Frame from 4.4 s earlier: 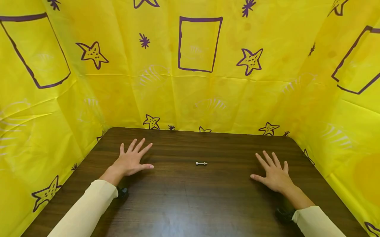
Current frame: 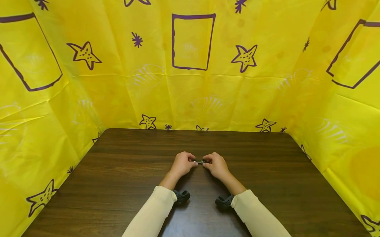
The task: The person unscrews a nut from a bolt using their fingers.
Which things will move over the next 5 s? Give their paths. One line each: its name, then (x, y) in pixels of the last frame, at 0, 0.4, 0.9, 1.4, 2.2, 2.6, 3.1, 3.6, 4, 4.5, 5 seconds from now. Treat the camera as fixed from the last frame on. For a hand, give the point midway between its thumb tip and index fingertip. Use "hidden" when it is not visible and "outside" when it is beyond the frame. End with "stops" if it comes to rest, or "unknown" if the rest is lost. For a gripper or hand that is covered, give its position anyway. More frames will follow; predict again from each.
silver bolt: (198, 162) (198, 162) (199, 158) (200, 149) (201, 150) stops
small silver nut: (202, 162) (202, 162) (203, 158) (204, 149) (206, 150) (206, 153) (204, 151) (203, 151) (203, 152) (202, 151) (205, 153)
left hand: (194, 163) (194, 164) (194, 160) (195, 151) (197, 152) stops
right hand: (201, 163) (201, 165) (201, 160) (203, 152) (205, 153) (203, 155) (200, 154) (200, 153) (200, 153) (199, 152) (203, 156)

